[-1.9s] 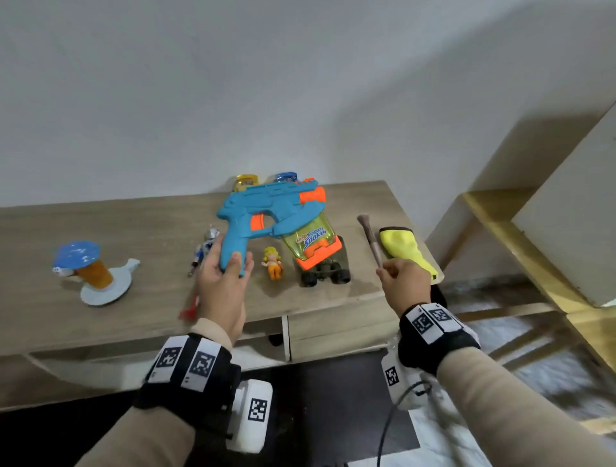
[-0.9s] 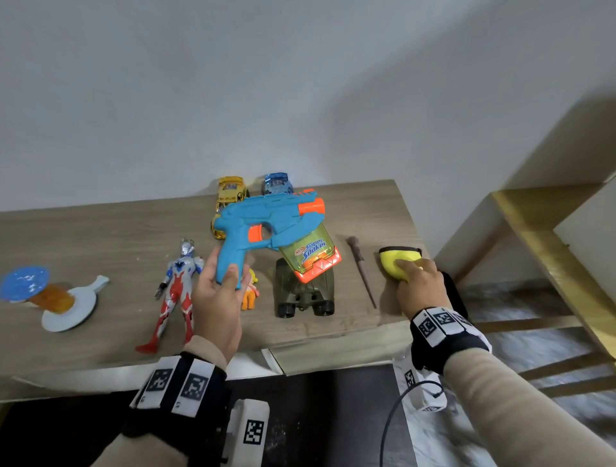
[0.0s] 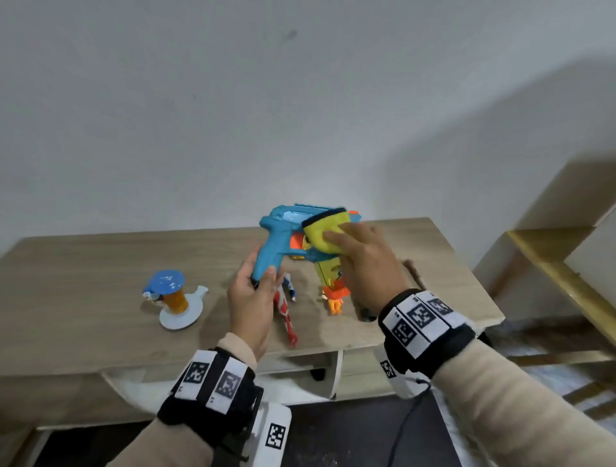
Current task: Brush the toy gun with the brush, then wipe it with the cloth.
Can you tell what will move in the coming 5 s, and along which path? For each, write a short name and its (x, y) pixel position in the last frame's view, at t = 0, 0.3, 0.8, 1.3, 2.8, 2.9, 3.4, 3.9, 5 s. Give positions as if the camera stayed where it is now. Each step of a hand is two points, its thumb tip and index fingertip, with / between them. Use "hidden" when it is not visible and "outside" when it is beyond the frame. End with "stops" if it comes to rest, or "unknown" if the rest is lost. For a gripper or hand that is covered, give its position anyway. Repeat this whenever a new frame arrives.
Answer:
blue and orange toy water gun: (302, 231) (296, 239) (274, 232) (275, 230) (281, 258) (277, 260) (281, 253) (283, 252) (374, 265)
yellow cloth with black trim: (327, 231) (315, 212) (289, 209) (341, 216) (313, 279) (330, 248) (278, 309) (287, 286) (455, 277)
left hand: (272, 267)/(259, 241) (251, 271)/(242, 248) (229, 269)/(220, 248) (224, 268)/(220, 246) (246, 252)/(250, 246) (243, 250)/(244, 238) (245, 245)/(237, 222) (246, 248)/(245, 233) (345, 261)/(345, 255)
right hand: (346, 254)/(327, 239) (333, 238)/(319, 214) (314, 233)/(298, 208) (348, 233)/(344, 205) (330, 286)/(308, 270) (332, 266)/(328, 236) (305, 303)/(274, 301) (312, 288)/(285, 281) (457, 294)/(452, 281)

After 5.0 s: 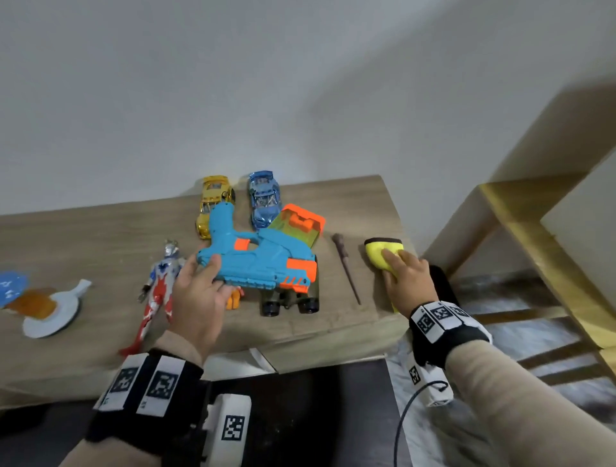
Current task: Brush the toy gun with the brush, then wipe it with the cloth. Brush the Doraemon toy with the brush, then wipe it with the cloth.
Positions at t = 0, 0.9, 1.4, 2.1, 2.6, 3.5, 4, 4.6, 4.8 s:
blue and orange toy water gun: (264, 254) (172, 229) (65, 196) (110, 199) hidden hidden (142, 215) stops
yellow cloth with black trim: (385, 256) (394, 266) stops
left hand: (217, 255)/(225, 244) (119, 228)/(126, 223) (24, 223)/(17, 194) (65, 241)/(67, 231) unknown
right hand: (387, 276)/(385, 259) (237, 263)/(211, 217) (103, 210)/(105, 187) (161, 242)/(177, 223) unknown

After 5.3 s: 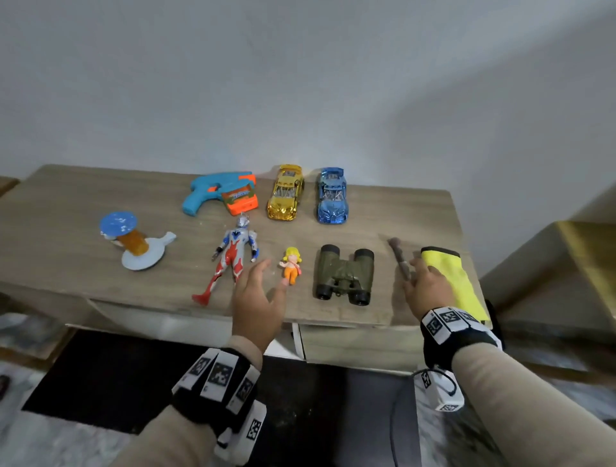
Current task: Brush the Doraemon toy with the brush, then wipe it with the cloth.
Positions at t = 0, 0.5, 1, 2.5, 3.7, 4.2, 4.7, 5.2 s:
brown makeup brush: (403, 263) (358, 209) (211, 192) (134, 202) (145, 265) (99, 254) (76, 248) (80, 235)
Doraemon toy with blue propeller, orange tube and white base: (133, 241) (133, 241) (133, 241) (133, 242) (152, 271) (138, 267) (138, 262) (134, 263)
left hand: (284, 278)/(270, 261) (229, 254)/(206, 235) (121, 241)/(85, 215) (113, 238)/(115, 218) (131, 274)/(123, 242) (113, 269)/(112, 236) (111, 263)/(109, 230) (111, 259)/(100, 228)
right hand: (406, 277)/(413, 268) (366, 220)/(358, 213) (216, 200)/(207, 193) (134, 211)/(122, 200) (146, 229)/(136, 251) (105, 220)/(83, 247) (63, 220)/(63, 245) (60, 215)/(79, 237)

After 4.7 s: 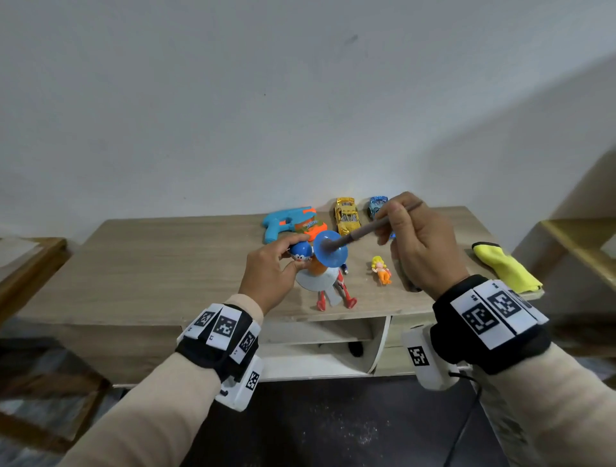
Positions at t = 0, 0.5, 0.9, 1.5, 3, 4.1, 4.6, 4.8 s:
brown makeup brush: (372, 226) (373, 218) (354, 229) (387, 253) (399, 200) (475, 248) (465, 258) (460, 260)
yellow cloth with black trim: (506, 268) (506, 268) (506, 268) (506, 268) (506, 268) (506, 268) (506, 268) (496, 256)
Doraemon toy with blue propeller, orange tube and white base: (319, 262) (319, 262) (331, 263) (331, 246) (326, 241) (396, 237) (432, 237) (437, 234)
left hand: (305, 263)/(307, 236) (308, 259)/(304, 235) (316, 252)/(310, 234) (313, 238)/(309, 217) (306, 234)/(300, 218) (379, 230)/(370, 220) (417, 233)/(411, 221) (421, 231)/(415, 219)
right hand: (394, 202)/(379, 221) (398, 197)/(384, 216) (378, 211)/(363, 225) (402, 212)/(394, 236) (438, 179)/(412, 191) (491, 267)/(491, 268) (478, 271)/(480, 276) (490, 257)/(493, 261)

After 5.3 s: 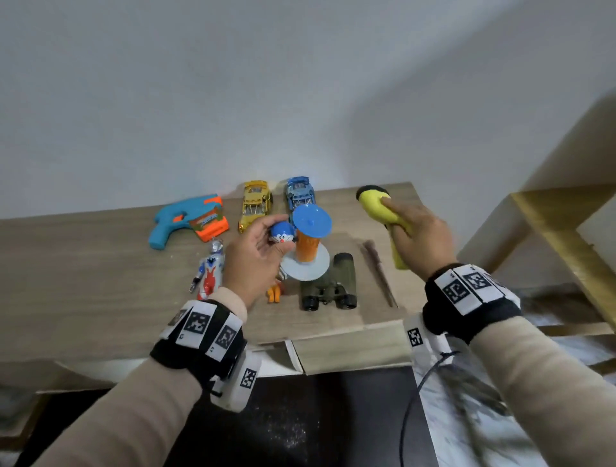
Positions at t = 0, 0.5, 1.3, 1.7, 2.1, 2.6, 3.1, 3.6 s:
yellow cloth with black trim: (383, 212) (245, 196) (135, 228) (144, 205) (155, 235) (174, 220) (169, 244) (271, 252)
Doraemon toy with blue propeller, orange tube and white base: (305, 245) (196, 247) (93, 261) (73, 283) (95, 296) (63, 254) (90, 235) (182, 215)
left hand: (292, 245)/(287, 216) (187, 246)/(171, 218) (61, 252)/(54, 234) (69, 281)/(32, 257) (91, 299)/(55, 269) (56, 259)/(19, 234) (66, 231)/(52, 220) (161, 209)/(148, 200)
right hand: (395, 229)/(385, 204) (267, 215)/(233, 202) (137, 265)/(107, 245) (137, 229)/(102, 203) (160, 246)/(116, 233) (182, 231)/(150, 228) (174, 253)/(140, 256) (285, 264)/(256, 260)

